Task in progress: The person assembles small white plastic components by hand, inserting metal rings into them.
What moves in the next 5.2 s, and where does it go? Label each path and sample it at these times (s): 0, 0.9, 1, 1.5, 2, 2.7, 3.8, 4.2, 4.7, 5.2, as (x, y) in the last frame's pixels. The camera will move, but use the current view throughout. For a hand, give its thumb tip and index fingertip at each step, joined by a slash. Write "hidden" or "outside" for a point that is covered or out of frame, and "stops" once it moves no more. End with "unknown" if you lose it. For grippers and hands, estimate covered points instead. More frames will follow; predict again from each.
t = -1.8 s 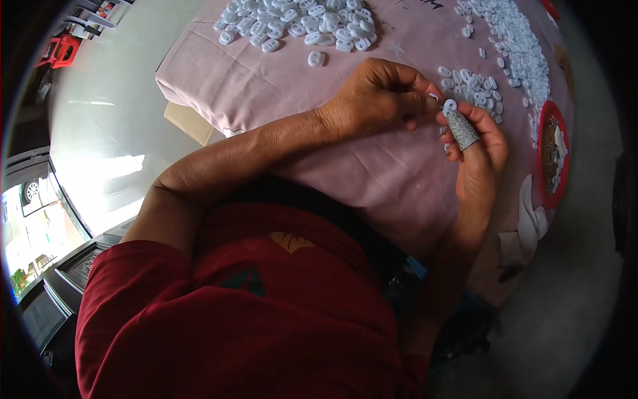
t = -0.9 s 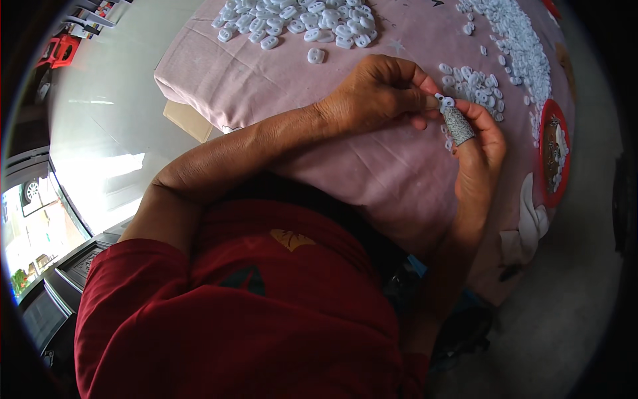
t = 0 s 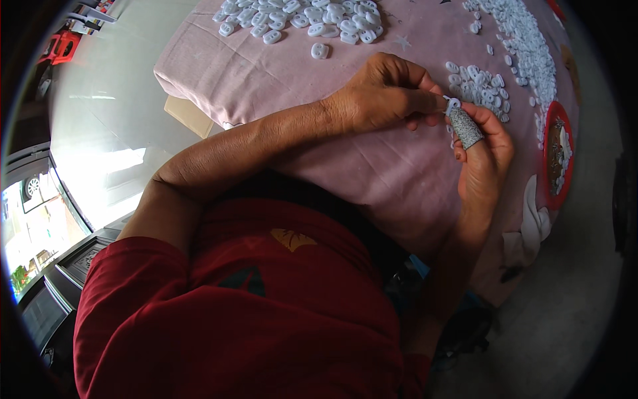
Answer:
white oval plastic housing: (455, 105) (459, 101) (459, 100) (458, 98) (459, 96) (451, 109) (447, 119) (445, 125) (441, 128) (440, 130)
left hand: (441, 102)/(441, 108) (444, 93)/(446, 102) (444, 96)/(446, 103) (446, 100)/(442, 107) (446, 92)/(444, 97) (448, 98)/(445, 109) (444, 106)/(444, 112) (440, 113)/(439, 117) (443, 117)/(438, 118) (437, 121)/(437, 121)

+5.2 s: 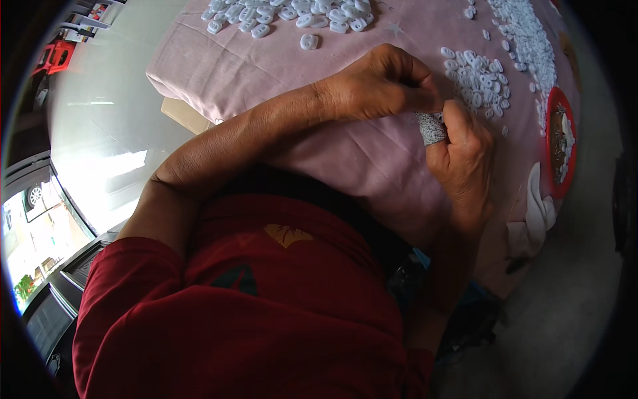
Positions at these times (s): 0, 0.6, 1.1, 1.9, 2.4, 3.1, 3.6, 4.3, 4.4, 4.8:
white oval plastic housing: (438, 117) (446, 101) (437, 85) hidden hidden hidden hidden hidden hidden hidden
left hand: (434, 108)/(434, 108) (440, 90)/(442, 96) (430, 75)/(437, 83) (442, 116)/(446, 109) (444, 103)/(447, 101) (454, 119)/(464, 118) (454, 109)/(463, 106) stops
right hand: (431, 114)/(446, 116) (439, 104)/(451, 82) (459, 110)/(463, 91) (491, 145)/(488, 133) (475, 156)/(471, 144) (487, 130)/(485, 111) (477, 123)/(476, 103) stops

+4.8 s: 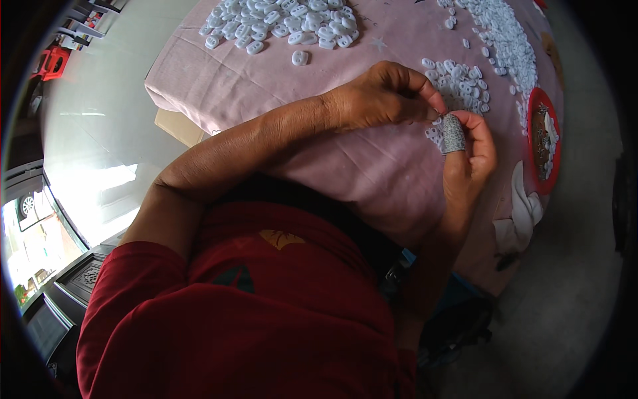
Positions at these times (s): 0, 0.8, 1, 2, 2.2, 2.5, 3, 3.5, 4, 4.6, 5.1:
small white plastic insert: (438, 120) (437, 117) (434, 118) (432, 117) (429, 116) (434, 110) (433, 115) (427, 121) (424, 118) (420, 92) (421, 96)
left hand: (433, 117)/(441, 114) (434, 111)/(443, 110) (430, 109)/(438, 106) (434, 110)/(442, 108) (434, 109)/(441, 107) (434, 103)/(441, 100) (435, 109)/(434, 110) (430, 114)/(427, 119) (434, 111)/(424, 119) (426, 84)/(416, 97) (426, 86)/(417, 99)
right hand: (453, 126)/(452, 113) (453, 123)/(449, 115) (450, 124)/(448, 112) (448, 125)/(445, 114) (444, 123)/(441, 112) (439, 127)/(437, 115) (452, 125)/(452, 111) (446, 129)/(445, 117) (445, 132)/(443, 113) (470, 116)/(460, 85) (458, 139)/(447, 119)

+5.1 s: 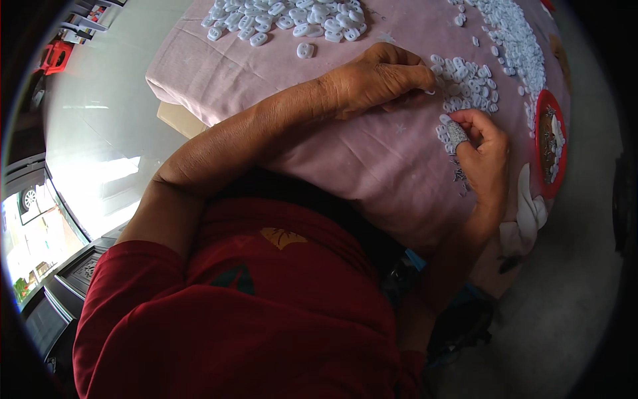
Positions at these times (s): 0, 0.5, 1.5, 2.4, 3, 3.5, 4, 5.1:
small white plastic insert: (430, 92) (433, 95) (439, 100) (443, 102) hidden hidden (443, 106) (452, 96)
white oval plastic housing: (446, 119) (445, 109) (464, 103) (462, 101) (456, 105) (450, 107) (454, 105) (461, 98)
left hand: (436, 82)/(425, 95) (439, 84)/(434, 94) (442, 92)/(440, 96) (444, 96)/(444, 100) (440, 100)/(436, 100) (439, 104)/(433, 101) (439, 100)/(446, 99) (449, 94)/(445, 96)
right hand: (465, 138)/(455, 116) (460, 125)/(454, 104) (472, 117)/(466, 96) (467, 116)/(465, 88) (464, 123)/(459, 95) (459, 123)/(452, 98) (463, 122)/(460, 98) (464, 121)/(468, 90)

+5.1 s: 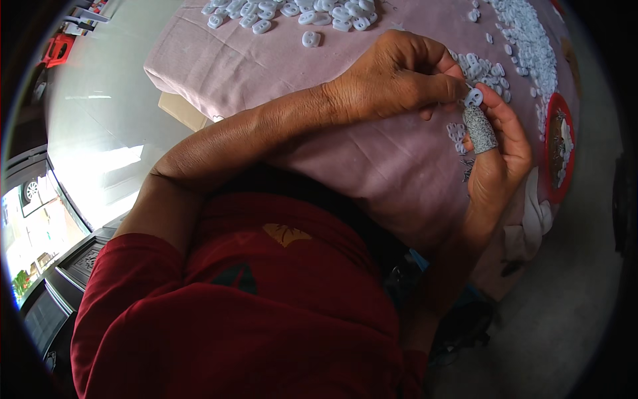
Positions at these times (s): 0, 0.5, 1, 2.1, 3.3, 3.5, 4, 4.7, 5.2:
white oval plastic housing: (475, 97) (471, 100) (466, 100) (459, 100) (457, 108) (460, 100) (459, 101) (456, 96) (461, 90)
left hand: (464, 93)/(459, 94) (460, 94)/(457, 96) (458, 98)/(455, 101) (458, 90)/(454, 97) (454, 98)/(451, 102) (456, 92)/(456, 97) (452, 90)/(455, 94) (453, 87)/(450, 92) (450, 80)/(453, 84)
right hand: (477, 122)/(482, 90) (475, 122)/(478, 91) (470, 119)/(472, 91) (457, 113)/(467, 83) (455, 113)/(457, 89) (454, 107)/(460, 82) (460, 113)/(466, 86) (460, 104)/(462, 97) (464, 104)/(463, 72)

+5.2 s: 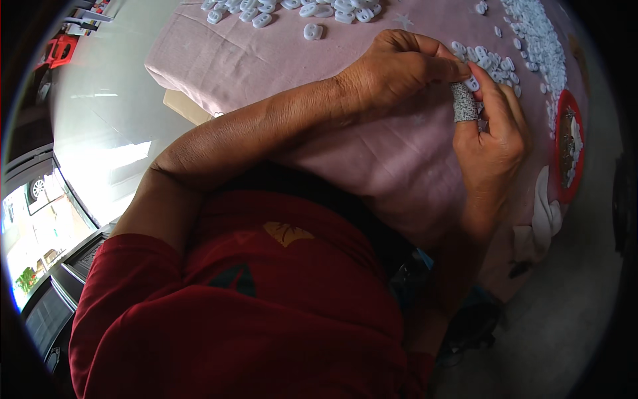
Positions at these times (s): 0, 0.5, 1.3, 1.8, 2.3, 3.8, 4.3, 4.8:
white oval plastic housing: (471, 84) (473, 89) (471, 85) (367, 15) hidden hidden hidden hidden
left hand: (459, 73)/(462, 78) (468, 72)/(468, 78) (464, 73)/(461, 79) outside (452, 116)/(463, 110) (469, 97)/(480, 93) (471, 94)/(479, 91) (463, 88)/(483, 86)
right hand: (474, 98)/(473, 64) (482, 98)/(481, 69) (478, 97)/(479, 72) (496, 143)/(493, 130) (499, 148)/(492, 137) (495, 118)/(494, 100) (494, 119)/(492, 94) (491, 117)/(495, 94)

